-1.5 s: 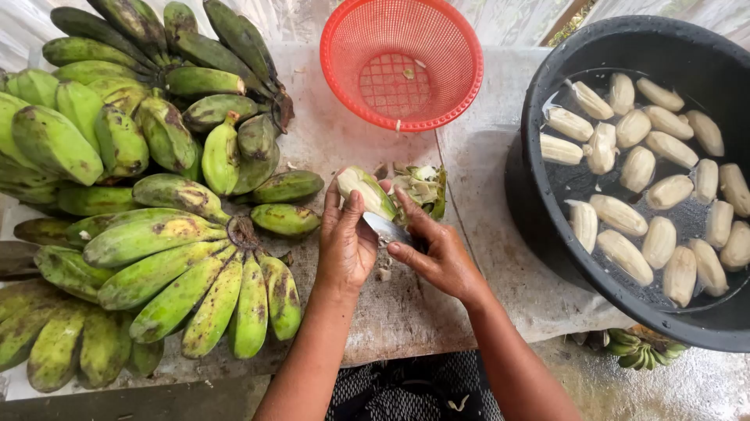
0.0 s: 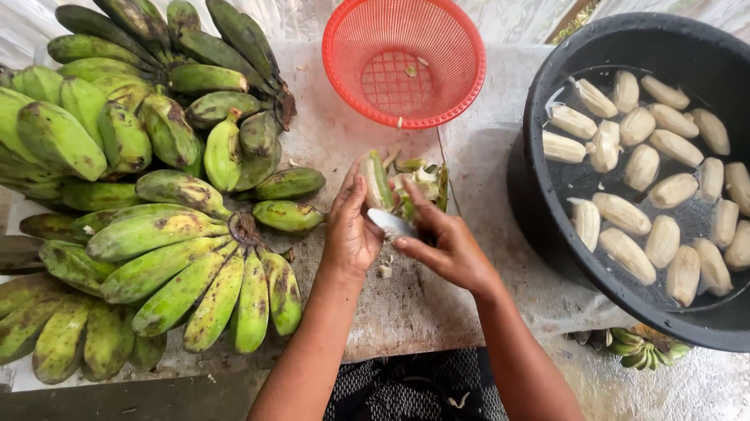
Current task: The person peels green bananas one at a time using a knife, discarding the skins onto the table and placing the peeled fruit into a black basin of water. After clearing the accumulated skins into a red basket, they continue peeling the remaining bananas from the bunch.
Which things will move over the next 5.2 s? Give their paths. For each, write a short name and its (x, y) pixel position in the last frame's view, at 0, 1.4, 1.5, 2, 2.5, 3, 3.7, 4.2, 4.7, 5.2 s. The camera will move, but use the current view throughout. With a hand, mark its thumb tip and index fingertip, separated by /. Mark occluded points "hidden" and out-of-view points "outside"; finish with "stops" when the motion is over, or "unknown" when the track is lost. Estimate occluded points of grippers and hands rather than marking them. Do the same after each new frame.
short banana: (375, 182) (387, 199) (386, 197) (350, 167) (388, 188) (391, 189) (380, 180) (388, 178) (381, 173) (381, 181)
knife: (408, 232) (441, 253) (441, 251) (423, 226) (412, 218) (431, 228) (398, 224) (448, 211) (403, 196) (412, 191)
left hand: (355, 177)/(367, 156) (383, 184)/(390, 156) (384, 184)/(393, 157) (338, 139)/(359, 136) (378, 165)/(401, 165) (380, 162)/(396, 162) (363, 155)/(387, 158) (374, 153)/(399, 150) (370, 153)/(386, 149) (372, 158)/(390, 152)
right hand: (395, 247)/(409, 177) (435, 214)/(423, 194) (437, 210)/(424, 190) (405, 206)/(409, 185) (393, 222)/(413, 160) (417, 185)/(415, 158) (380, 234)/(400, 164) (443, 183)/(425, 163) (391, 200)/(386, 186) (404, 190)/(408, 207)

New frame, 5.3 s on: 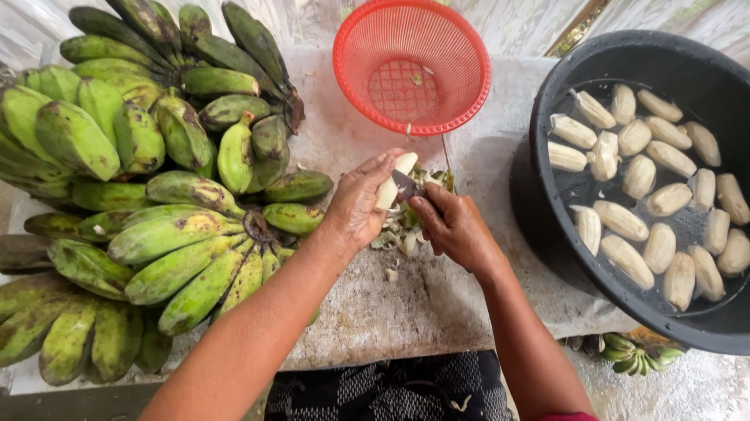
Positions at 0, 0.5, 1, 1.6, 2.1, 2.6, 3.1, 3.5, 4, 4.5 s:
short banana: (394, 179) (401, 160) (397, 175) (399, 176) (398, 180) (395, 180) (396, 171) stops
knife: (417, 195) (410, 207) (431, 173) (421, 187) (425, 192) (444, 195) (445, 199) (414, 204) (414, 203) (406, 204)
left hand: (388, 158)/(400, 151) (381, 148)/(402, 144) (390, 163)/(405, 143) (390, 165)/(406, 144) (391, 166)/(406, 145) (386, 158)/(412, 158) (375, 147)/(411, 154) stops
right hand: (414, 201)/(419, 217) (407, 212)/(410, 223) (427, 177)/(425, 192) (417, 195)/(421, 210) (421, 198)/(422, 210) (424, 175)/(419, 190) (433, 184)/(421, 189) (410, 209)/(411, 225) (407, 210)/(417, 226) (402, 215)/(411, 205)

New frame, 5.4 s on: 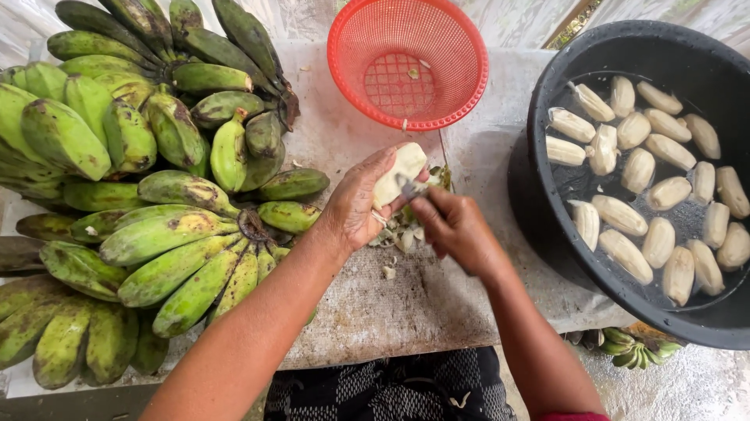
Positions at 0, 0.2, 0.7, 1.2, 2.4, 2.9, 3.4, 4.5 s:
short banana: (398, 174) (400, 173) (399, 175) (398, 177) (416, 187) (420, 183) (418, 183) (414, 185)
knife: (425, 205) (416, 207) (397, 222) (422, 198) (469, 209) (439, 214) (436, 215) (464, 233)
left hand: (387, 152)/(411, 148) (388, 152)/(412, 145) (386, 151)/(412, 147) (387, 156)/(406, 147) (436, 219)/(421, 171) (417, 213)/(429, 163) (418, 211)/(429, 164) (426, 212)/(427, 165)
right hand: (415, 203)/(412, 218) (416, 213)/(411, 224) (390, 231)/(398, 241) (415, 205)/(429, 161) (454, 200)/(470, 159) (422, 226)/(448, 165) (424, 229)/(446, 168) (453, 201)/(445, 168)

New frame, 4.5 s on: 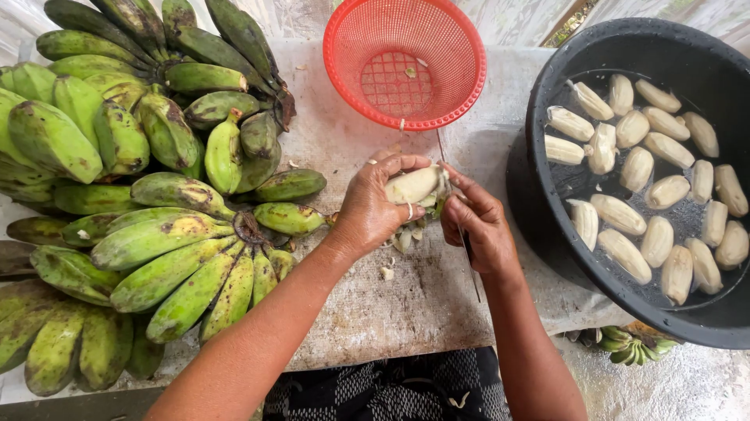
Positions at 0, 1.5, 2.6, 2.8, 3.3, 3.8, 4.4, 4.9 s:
short banana: (411, 186) (388, 177) (393, 183) (403, 191) stops
knife: (463, 234) (409, 216) (425, 206) (455, 204) (433, 213) (445, 199) (449, 198) (439, 208)
left hand: (424, 213)/(425, 165) (384, 154)/(397, 143) (391, 159)/(408, 147) (399, 167)/(419, 155) (393, 160)/(413, 152) (397, 162)/(419, 153) stops
right hand: (451, 202)/(443, 168) (408, 229)/(401, 189) (418, 220)/(412, 182) (444, 185)/(442, 155) (413, 226)/(427, 165) (436, 213)/(441, 159) (430, 201)/(432, 167) (418, 218)/(426, 172)

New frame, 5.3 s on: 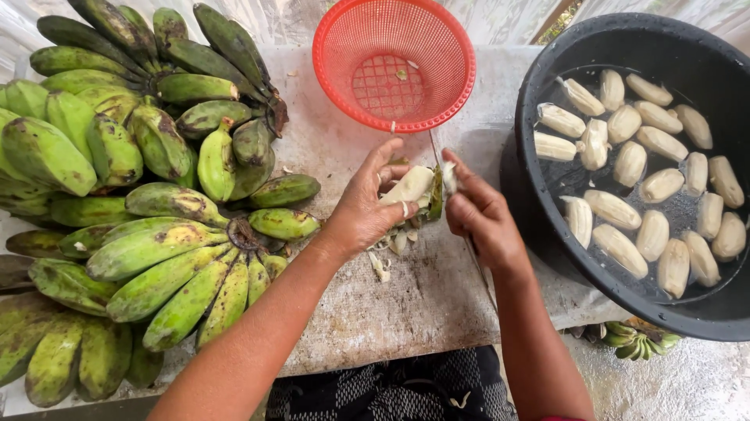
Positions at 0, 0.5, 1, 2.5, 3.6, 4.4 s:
knife: (468, 234) (443, 208) (465, 229) (452, 233) (460, 234) (438, 203)
left hand: (416, 208)/(400, 140) (402, 210)/(394, 137) (420, 209)/(406, 146) (389, 164)/(409, 179) (394, 168)/(416, 170) (392, 166)/(410, 167)
right hand: (453, 198)/(444, 160) (418, 214)/(425, 167) (467, 194)/(439, 170) (444, 200)/(422, 166) (444, 188)/(427, 173) (419, 211)/(423, 170)

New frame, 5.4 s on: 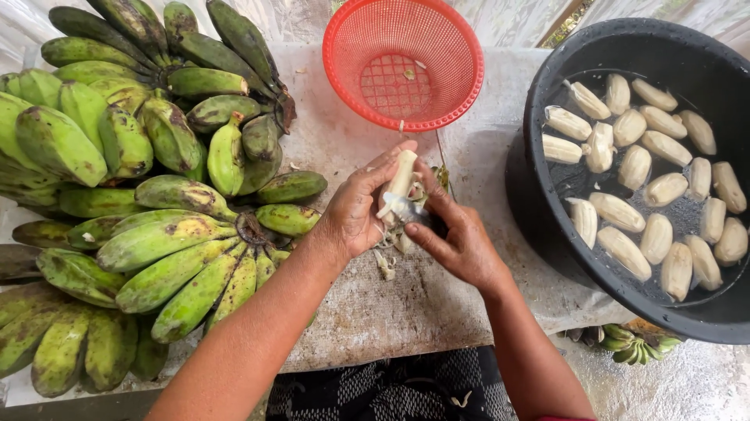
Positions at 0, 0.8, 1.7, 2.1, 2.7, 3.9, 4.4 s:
short banana: (400, 182) (400, 183) (405, 177) (408, 183) (423, 198) (408, 188) (419, 187)
knife: (422, 218) (425, 221) (439, 222) (461, 204) (449, 207) (444, 204) (461, 229)
left hand: (391, 159)/(413, 144) (393, 163)/(412, 147) (397, 169)/(402, 141) (396, 167)/(414, 140) (429, 204)/(437, 159) (401, 210)/(427, 152) (422, 215)/(430, 160)
right hand: (404, 229)/(421, 163) (407, 235)/(427, 161) (421, 235)/(429, 176) (442, 202)/(441, 168) (428, 216)/(441, 183) (427, 213)/(431, 171) (476, 186)/(439, 191)

